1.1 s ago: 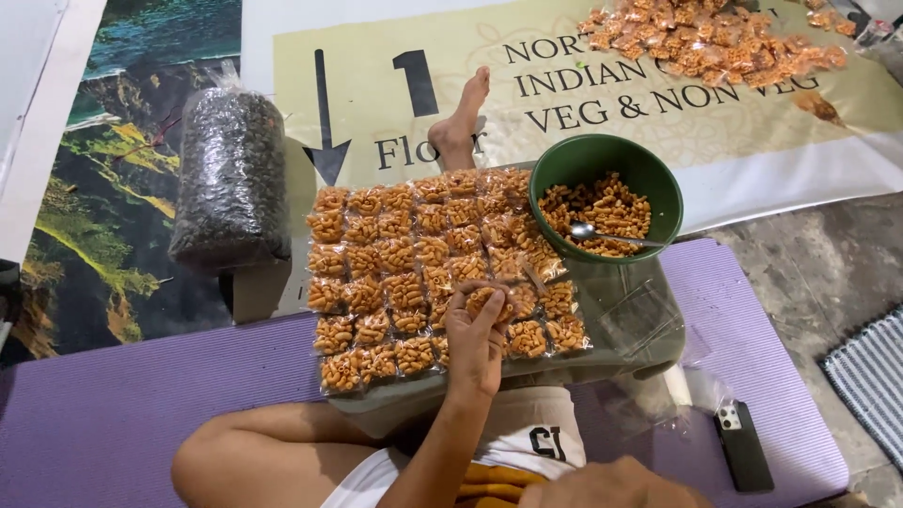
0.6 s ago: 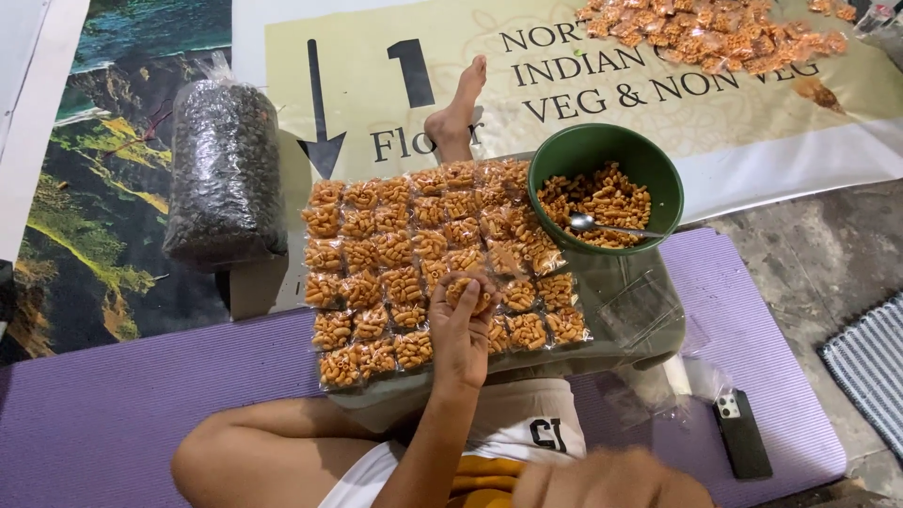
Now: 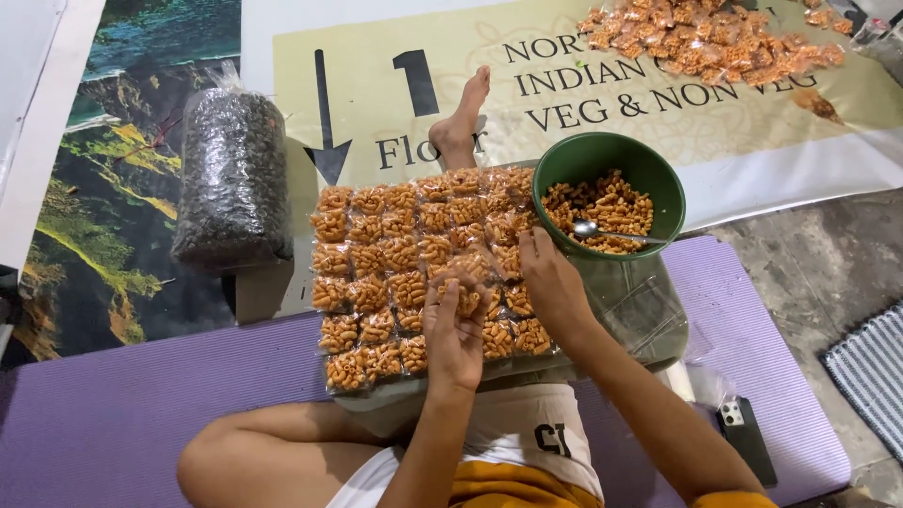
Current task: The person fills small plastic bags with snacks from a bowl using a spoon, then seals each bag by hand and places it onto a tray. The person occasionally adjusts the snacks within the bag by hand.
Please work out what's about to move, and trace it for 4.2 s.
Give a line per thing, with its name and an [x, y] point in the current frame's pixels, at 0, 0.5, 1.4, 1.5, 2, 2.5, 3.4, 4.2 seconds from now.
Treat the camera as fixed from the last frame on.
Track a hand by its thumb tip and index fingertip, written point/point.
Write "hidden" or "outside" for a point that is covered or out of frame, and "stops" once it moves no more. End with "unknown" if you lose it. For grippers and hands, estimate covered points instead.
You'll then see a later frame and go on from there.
small clear plastic bag of orange snacks: [463, 289] [465, 285] [473, 284] [474, 285] [488, 285] [489, 278] [478, 284] [472, 278]
metal spoon: [612, 234] [612, 234] [612, 234] [612, 234] [612, 234] [612, 234] [612, 232] [617, 213]
left hand: [451, 282]/[451, 275] [451, 282]/[454, 275] [447, 280]/[458, 272] [448, 282]/[459, 272] [462, 283]/[472, 273] [465, 285]/[477, 274] [452, 283]/[469, 271] [461, 275]/[457, 260]
right hand: [543, 268]/[529, 233] [541, 253]/[530, 237] [538, 238]/[528, 224] [532, 248]/[516, 239] [522, 268]/[502, 258] [540, 240]/[527, 224] [637, 232]/[648, 231] [616, 210]/[627, 209]

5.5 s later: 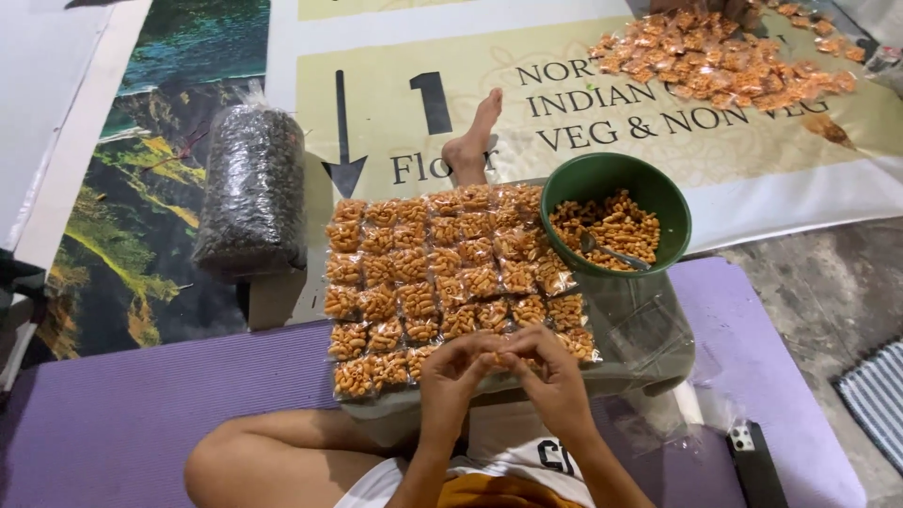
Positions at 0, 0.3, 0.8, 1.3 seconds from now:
small clear plastic bag of orange snacks: [498, 358] [493, 369] [496, 371] [495, 379]
left hand: [495, 360]/[491, 343] [488, 370]/[491, 362] [479, 369]/[479, 358] [486, 371]/[491, 364]

